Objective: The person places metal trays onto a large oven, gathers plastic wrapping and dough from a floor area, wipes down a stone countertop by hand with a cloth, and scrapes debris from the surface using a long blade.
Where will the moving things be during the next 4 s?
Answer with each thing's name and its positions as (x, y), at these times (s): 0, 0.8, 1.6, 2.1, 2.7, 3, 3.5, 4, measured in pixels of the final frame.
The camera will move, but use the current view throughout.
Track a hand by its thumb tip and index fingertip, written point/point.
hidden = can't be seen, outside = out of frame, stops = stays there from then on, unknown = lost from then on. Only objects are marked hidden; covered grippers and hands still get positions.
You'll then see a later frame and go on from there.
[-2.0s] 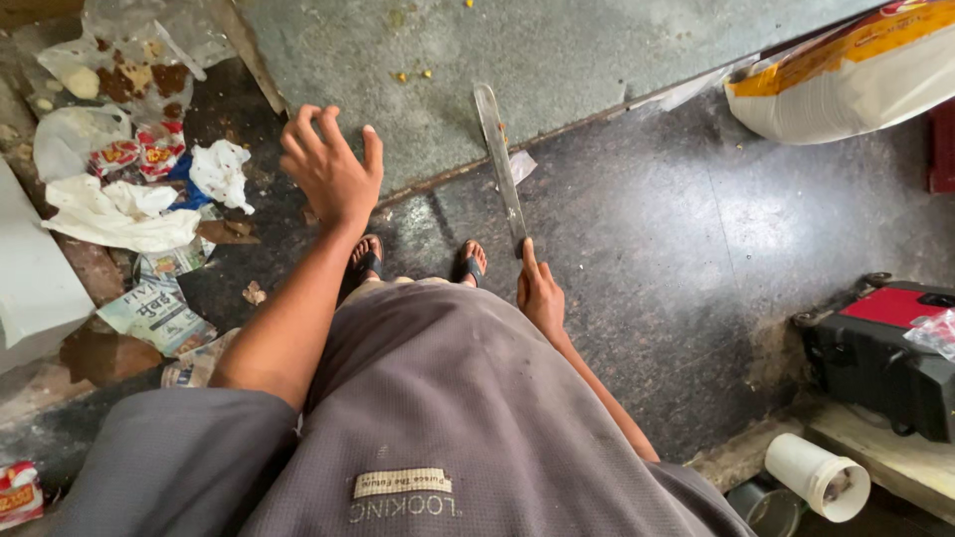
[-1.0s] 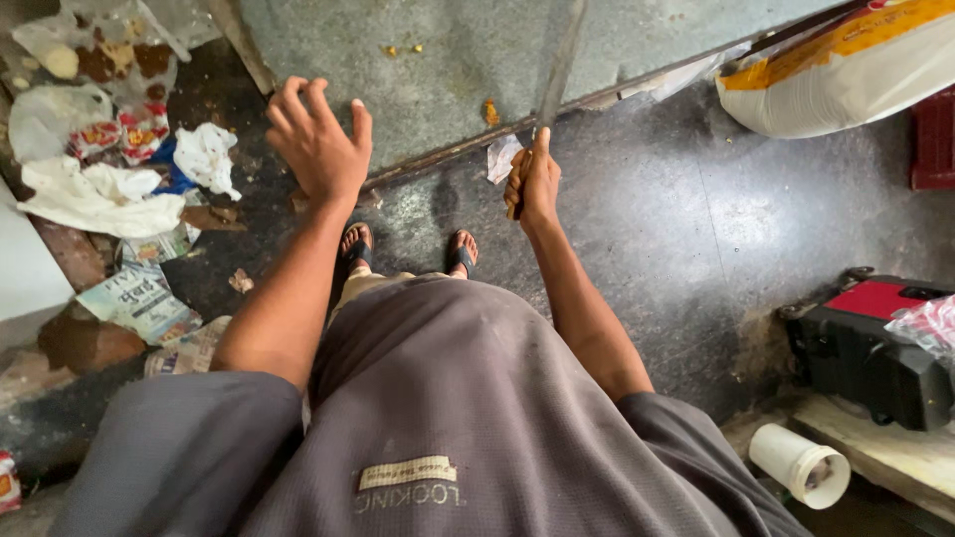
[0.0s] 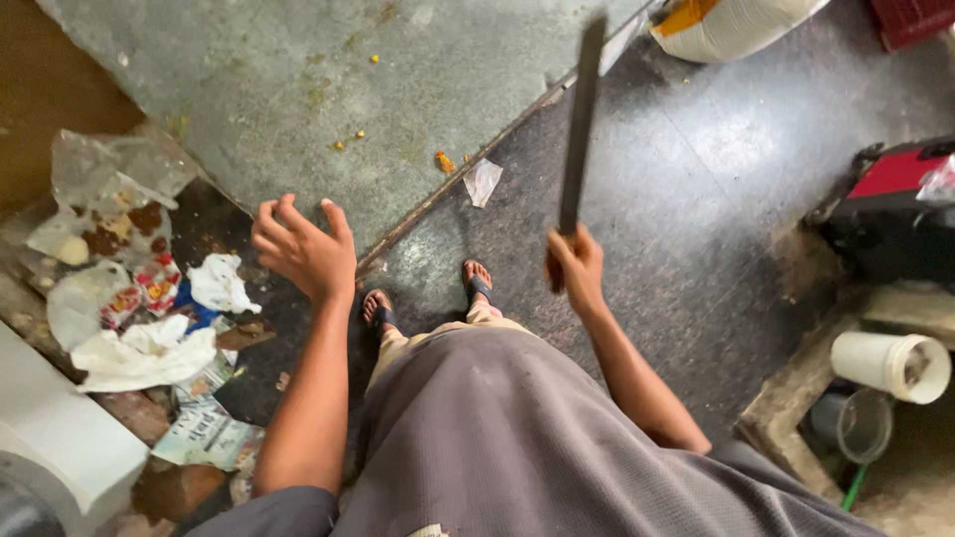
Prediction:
long serrated knife with wooden handle: (575, 164) (513, 175) (431, 174) (517, 83) (394, 20) outside outside (345, 71)
left hand: (324, 203)/(292, 199) (320, 204)/(286, 202) (248, 254)/(227, 253) (161, 293)/(127, 305) (241, 159)/(205, 169) (269, 129)/(239, 135) (274, 125)/(243, 134) (279, 122)/(253, 132)
right hand: (556, 237)/(556, 246) (515, 210)/(521, 221) (438, 223)/(439, 213) (507, 113)/(513, 108) (429, 65)/(426, 51) outside (158, 19)/outside (420, 55)/(400, 35)

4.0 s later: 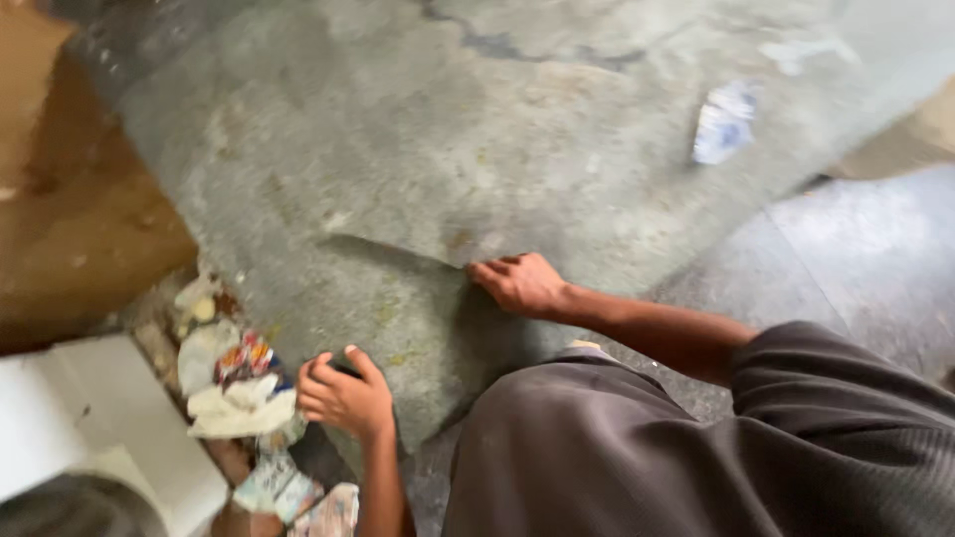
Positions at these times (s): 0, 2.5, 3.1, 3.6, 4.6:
long serrated knife with wooden handle: (425, 264) (572, 179) stops
crumpled clear plastic wrapper: (724, 122) outside stops
left hand: (352, 347)/(329, 357) (458, 246)/(441, 264) (466, 215)/(444, 226) (488, 198)/(466, 203) (636, 60)/(608, 63)
right hand: (488, 287)/(473, 267) outside (690, 111)/(685, 89) (716, 168)/(707, 134) outside

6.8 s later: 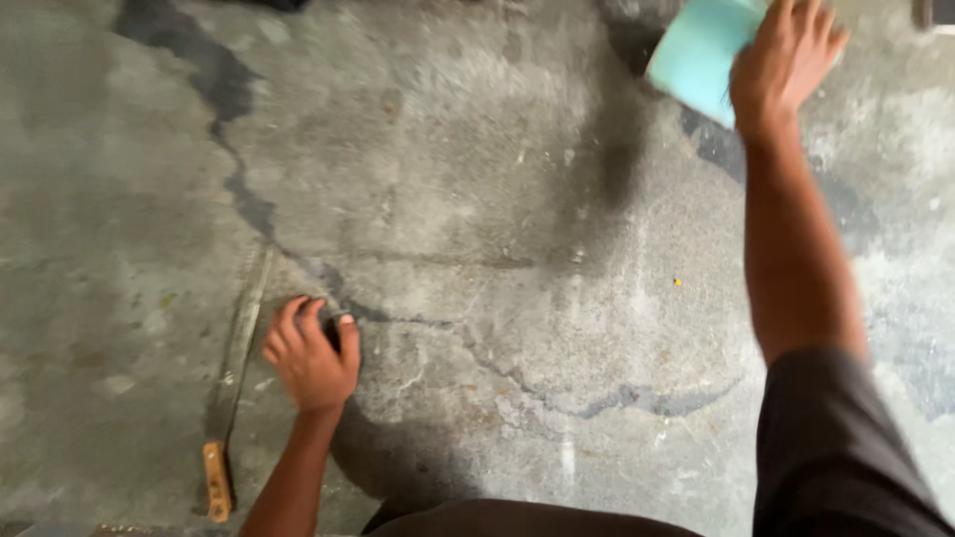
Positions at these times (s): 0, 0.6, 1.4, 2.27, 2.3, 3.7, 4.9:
light blue notebook: (707, 57) (524, 374) outside outside outside outside outside
left hand: (345, 317)/(316, 299) (292, 403)/(259, 397) outside outside outside outside outside
right hand: (795, 33)/outside (525, 437)/(530, 412) outside outside outside outside outside

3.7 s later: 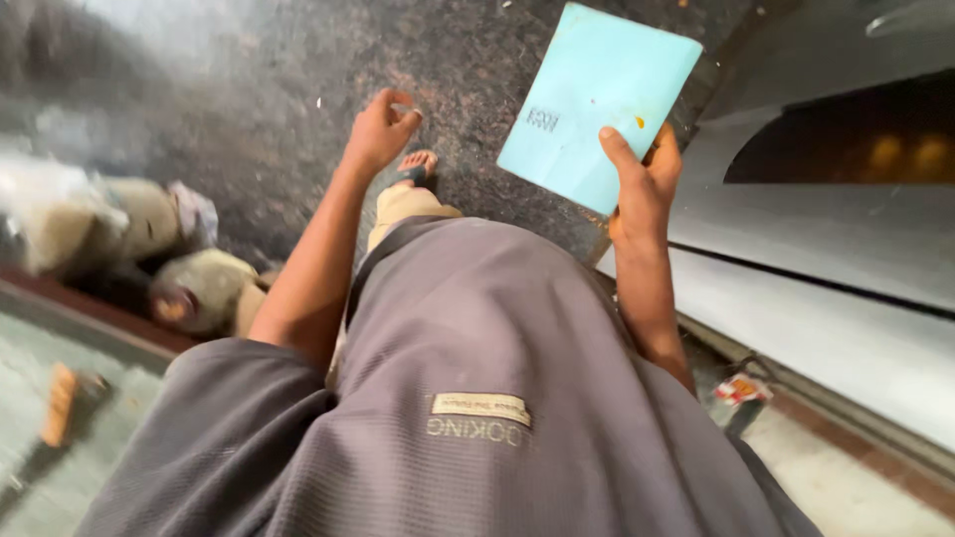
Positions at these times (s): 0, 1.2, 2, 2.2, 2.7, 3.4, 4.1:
light blue notebook: (600, 107) outside outside outside outside stops
left hand: (414, 117)/(403, 105) outside outside outside outside outside outside
right hand: (607, 135)/(625, 114) outside outside outside outside outside outside

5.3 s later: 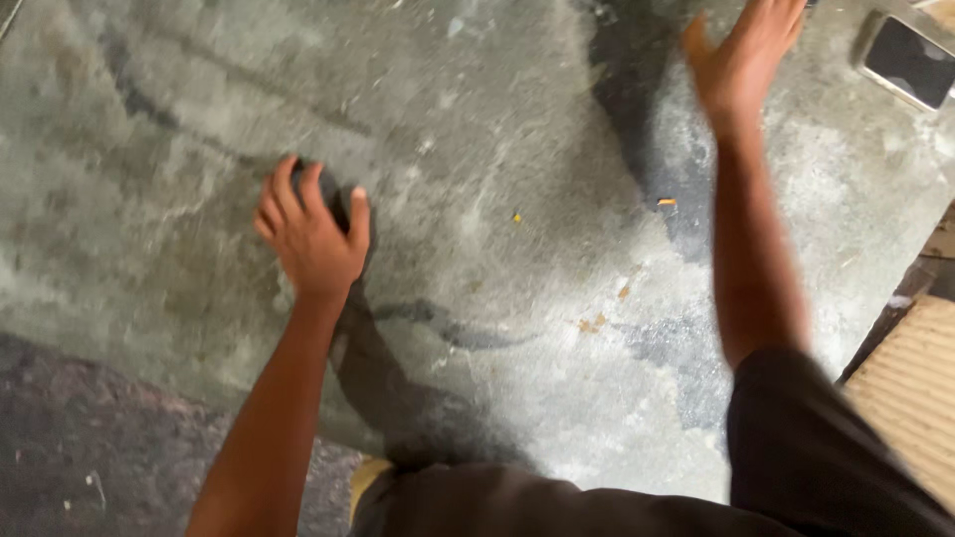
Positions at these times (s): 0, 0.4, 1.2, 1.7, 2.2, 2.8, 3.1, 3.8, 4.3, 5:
left hand: (355, 191)/(317, 166) (354, 203)/(313, 180) (263, 370)/(229, 355) (274, 359)/(228, 338) (226, 482)/(186, 463) (135, 465)/(105, 437) (38, 477)/(16, 446) outside outside outside
right hand: (684, 54)/outside (616, 350)/(644, 330) (527, 496)/(554, 473) (428, 492)/(440, 467) (379, 434)/(382, 402) (132, 455)/(130, 424) outside outside outside/(54, 188) outside

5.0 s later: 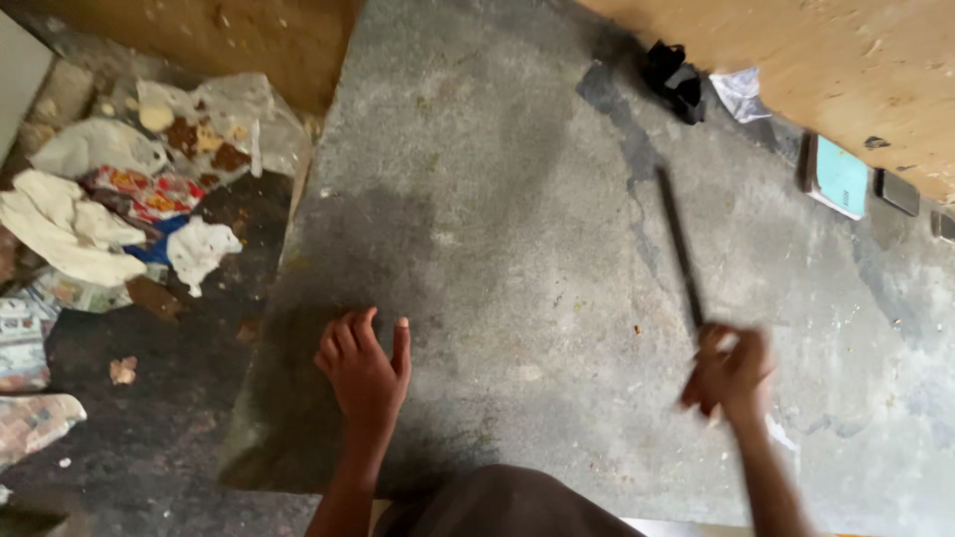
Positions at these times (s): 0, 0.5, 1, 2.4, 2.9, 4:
long serrated knife with wooden handle: (691, 291) (657, 175) (615, 27) hidden hidden hidden
left hand: (400, 324)/(368, 314) (389, 337)/(355, 330) (398, 337)/(361, 323) outside outside unknown

